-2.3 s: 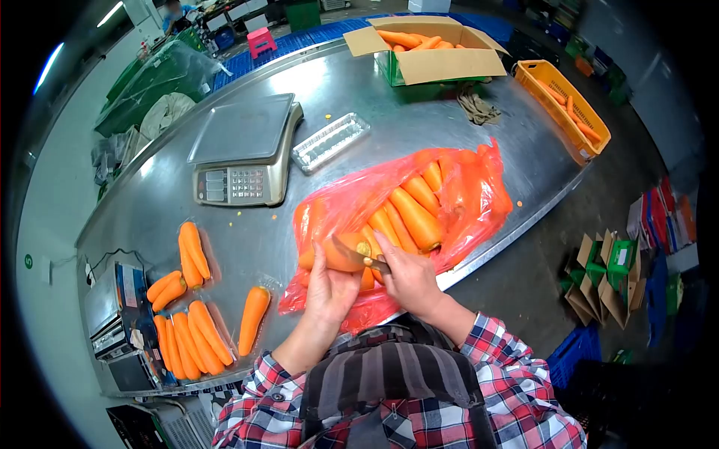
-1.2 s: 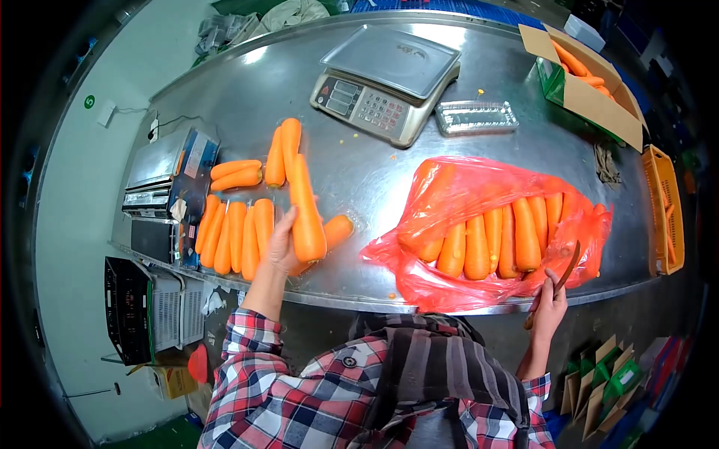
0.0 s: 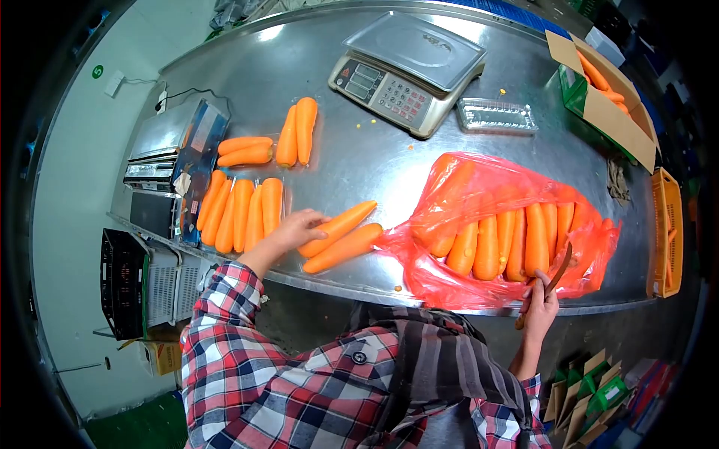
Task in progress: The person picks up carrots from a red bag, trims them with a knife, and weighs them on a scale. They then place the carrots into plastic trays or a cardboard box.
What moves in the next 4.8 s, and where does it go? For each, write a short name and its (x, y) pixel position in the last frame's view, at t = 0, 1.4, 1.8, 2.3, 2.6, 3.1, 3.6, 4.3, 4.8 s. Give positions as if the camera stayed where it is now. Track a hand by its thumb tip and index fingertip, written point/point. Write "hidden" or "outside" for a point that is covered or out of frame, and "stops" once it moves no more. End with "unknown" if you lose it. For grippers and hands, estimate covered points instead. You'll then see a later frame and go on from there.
curved knife with wooden handle: (550, 285) (552, 291) (567, 290) (558, 269) (557, 268) (561, 275) (548, 280) (562, 293) (554, 311)
long tapered carrot: (337, 229) (291, 194) (288, 206) stops
thick orange carrot: (344, 248) (306, 205) stops
clear plastic tray: (340, 240) (304, 213) stops
clear plastic tray: (497, 116) (497, 116) (497, 116) (497, 116) (497, 116) (497, 116) (502, 120) (375, 202) (361, 231)
left hand: (324, 236)/(328, 220) (317, 222)/(291, 190) (276, 157)/(271, 160) (291, 155)/(280, 143) (292, 158)/(284, 137) (495, 125)/(503, 116) (485, 133)/(486, 131) (372, 217)/(378, 197) (470, 194)/(476, 183)
right hand: (541, 279)/(536, 272) (543, 285)/(539, 278) (559, 284)/(556, 276) (550, 264)/(546, 258) (549, 260)/(544, 255) (554, 269)/(549, 264) (539, 280)/(537, 274) (553, 286)/(552, 277) (546, 305)/(543, 296)

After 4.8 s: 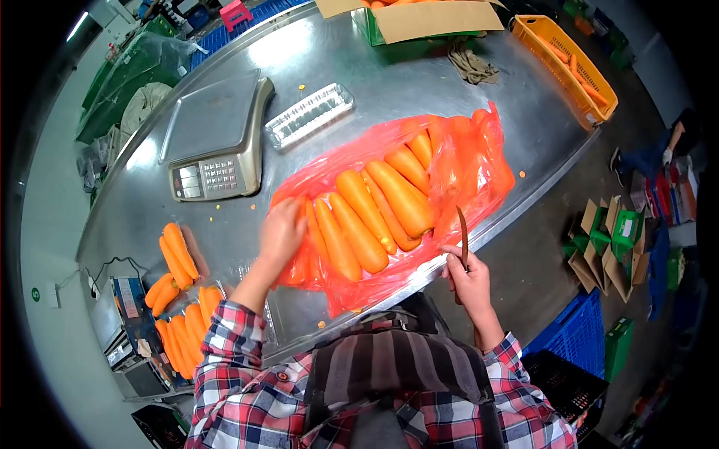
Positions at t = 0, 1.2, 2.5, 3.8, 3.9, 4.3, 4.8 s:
curved knife with wooden handle: (464, 254) (456, 259) (438, 232) (458, 237) (441, 231) (449, 232) (433, 224)
thick orange carrot: (358, 233) (362, 235) (314, 222) (197, 223) (196, 187) (209, 141) (214, 138)
left hand: (304, 217)/(302, 203) (367, 262)/(389, 246) (282, 214)/(303, 199) (212, 214)/(196, 198) (215, 187)/(192, 169) (209, 122)/(194, 123) (221, 126)/(208, 126)
right hand: (449, 255)/(442, 248) (444, 260)/(436, 253) (431, 245)/(427, 226) (445, 242)/(437, 235) (430, 238)/(424, 230) (440, 237)/(434, 226) (423, 227)/(417, 218)

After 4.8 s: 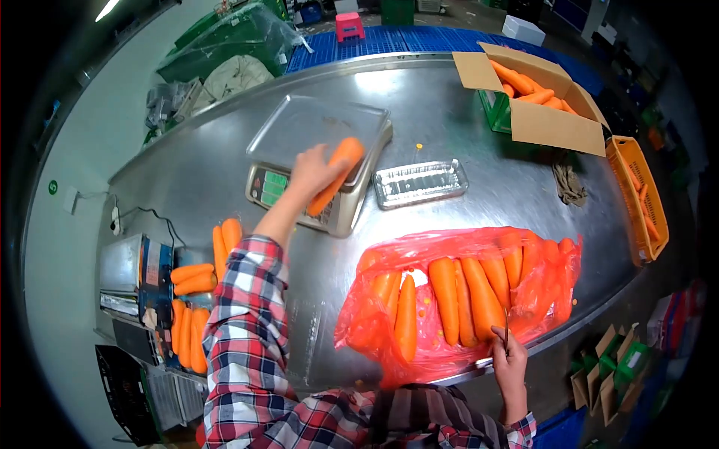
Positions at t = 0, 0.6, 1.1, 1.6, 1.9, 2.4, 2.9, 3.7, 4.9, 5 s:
curved knife with wooden handle: (507, 339) (487, 347) (509, 368) (520, 374) (519, 373) (511, 359) (500, 342) (479, 353) (530, 326) (529, 328)
thick orange carrot: (336, 173) (297, 338) (301, 347) stops
tapered orange carrot: (445, 297) (445, 297) (445, 297) (437, 307) (448, 306) (478, 366) (469, 373) (449, 344) (344, 153) (331, 148)
left hand: (341, 159)/(323, 148) (306, 353)/(284, 331) (440, 315)/(454, 302) (424, 320)/(444, 303) (444, 311)/(457, 302) (464, 381)/(470, 350) (456, 392)/(461, 363) (428, 325)/(441, 310) (346, 179)/(327, 165) (331, 172)/(313, 160)
right hand: (498, 339)/(496, 330) (478, 354)/(474, 342) (498, 371)/(496, 362) (512, 376)/(508, 367) (512, 372)/(507, 363) (503, 367)/(504, 351) (504, 346)/(508, 328) (491, 354)/(501, 332) (521, 321)/(511, 318) (521, 321)/(511, 320)

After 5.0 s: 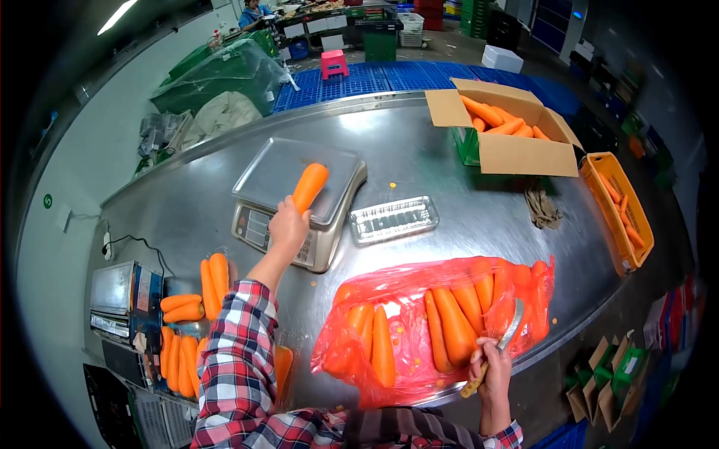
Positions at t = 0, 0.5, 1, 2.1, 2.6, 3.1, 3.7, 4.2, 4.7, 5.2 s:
curved knife with wooden handle: (499, 348) (494, 346) (492, 356) hidden (462, 385) (459, 383) (424, 378) (423, 378) (417, 375) (459, 372)
clear plastic tray: (284, 373) (284, 373) (284, 373) (284, 373) (277, 383) (291, 373) (290, 367) (252, 368) (181, 365) (170, 362)
thick orange carrot: (283, 368) (283, 368) (283, 368) (283, 368) (284, 387) (300, 364) (305, 362) (252, 362) (180, 364) (171, 363)
tapered orange carrot: (307, 191) (296, 207) (300, 198) (264, 379) (267, 377) (279, 362) (276, 366) (241, 365) (170, 364) (163, 363)
left hand: (308, 212)/(292, 201) (251, 158)/(242, 156) (310, 212)/(293, 190) (265, 375)/(278, 369) (271, 382)/(264, 354) (308, 379)/(287, 341) (310, 377)/(298, 337) (273, 371)/(242, 331) (190, 365)/(166, 341) (358, 267)/(365, 250)

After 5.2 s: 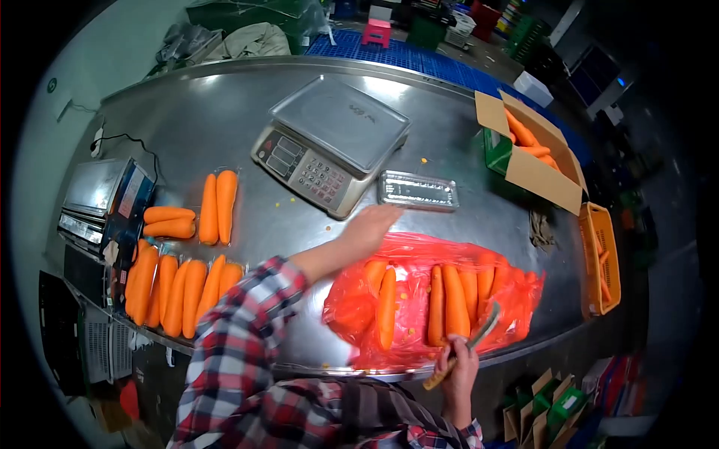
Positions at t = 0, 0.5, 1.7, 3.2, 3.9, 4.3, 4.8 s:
curved knife with wooden handle: (467, 347) (482, 350) (473, 371) (462, 306) (463, 306) (430, 270) (417, 276)
clear plastic tray: (418, 191) (414, 194) (394, 196) (449, 270) (422, 295) (399, 260) (351, 225)
clear plastic tray: hidden hidden (407, 196) (440, 264) (437, 247) (421, 217) (437, 188)
left hand: (389, 226)/(402, 212) (400, 210)/(399, 208) (390, 230)/(395, 225) (421, 314)/(422, 295) (386, 295)/(387, 272) (405, 302)/(378, 240) (349, 247)/(355, 226)
right hand: (465, 339)/(457, 341) (476, 343)/(470, 348) (461, 367)/(456, 368) (442, 302)/(469, 282) (442, 309)/(442, 311) (405, 273)/(416, 279) (450, 230)/(463, 218)

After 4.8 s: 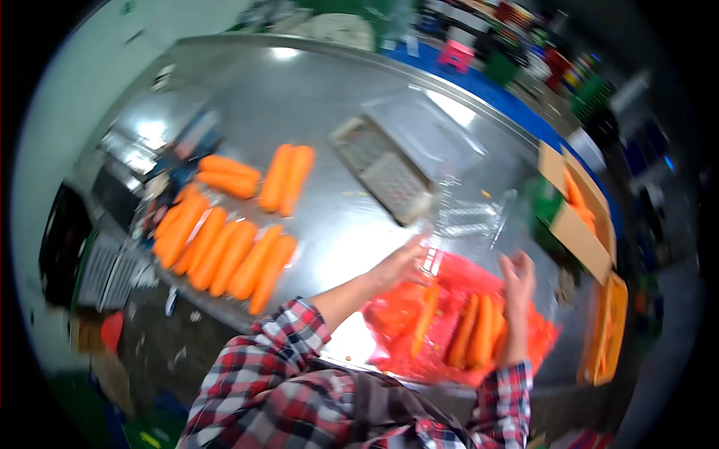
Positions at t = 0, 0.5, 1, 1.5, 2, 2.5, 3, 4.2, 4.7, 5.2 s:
curved knife with wooden handle: (478, 291) (466, 293) (417, 283) (267, 203) (216, 186) (251, 187) (458, 346) (499, 385) (500, 354) (517, 330)
thick orange carrot: (184, 229) (184, 229) (189, 231) (196, 236) (197, 236) (189, 231) stops
clear plastic tray: (436, 230) (328, 289) stops
clear plastic tray: (494, 220) (479, 217) stops
large orange carrot: (482, 332) (482, 332) (482, 332) (482, 332) (482, 332) (482, 332) (482, 332) (505, 355) (498, 357) (515, 309)
left hand: (427, 250)/(429, 233) (294, 300)/(291, 294) (161, 248)/(155, 243) (171, 263)/(154, 246) (166, 259)/(153, 245) (157, 264)/(153, 243) (332, 312)/(333, 299) (491, 369)/(511, 343) (485, 373)/(498, 342) (509, 295)/(495, 279)
right hand: (505, 260)/(517, 253) (449, 286)/(450, 281) (402, 281)/(401, 278) (253, 212)/(260, 210) (205, 187)/(211, 193) (238, 190)/(241, 192) (446, 338)/(435, 355) (491, 390)/(503, 377) (504, 361)/(518, 343) (513, 337)/(524, 320)

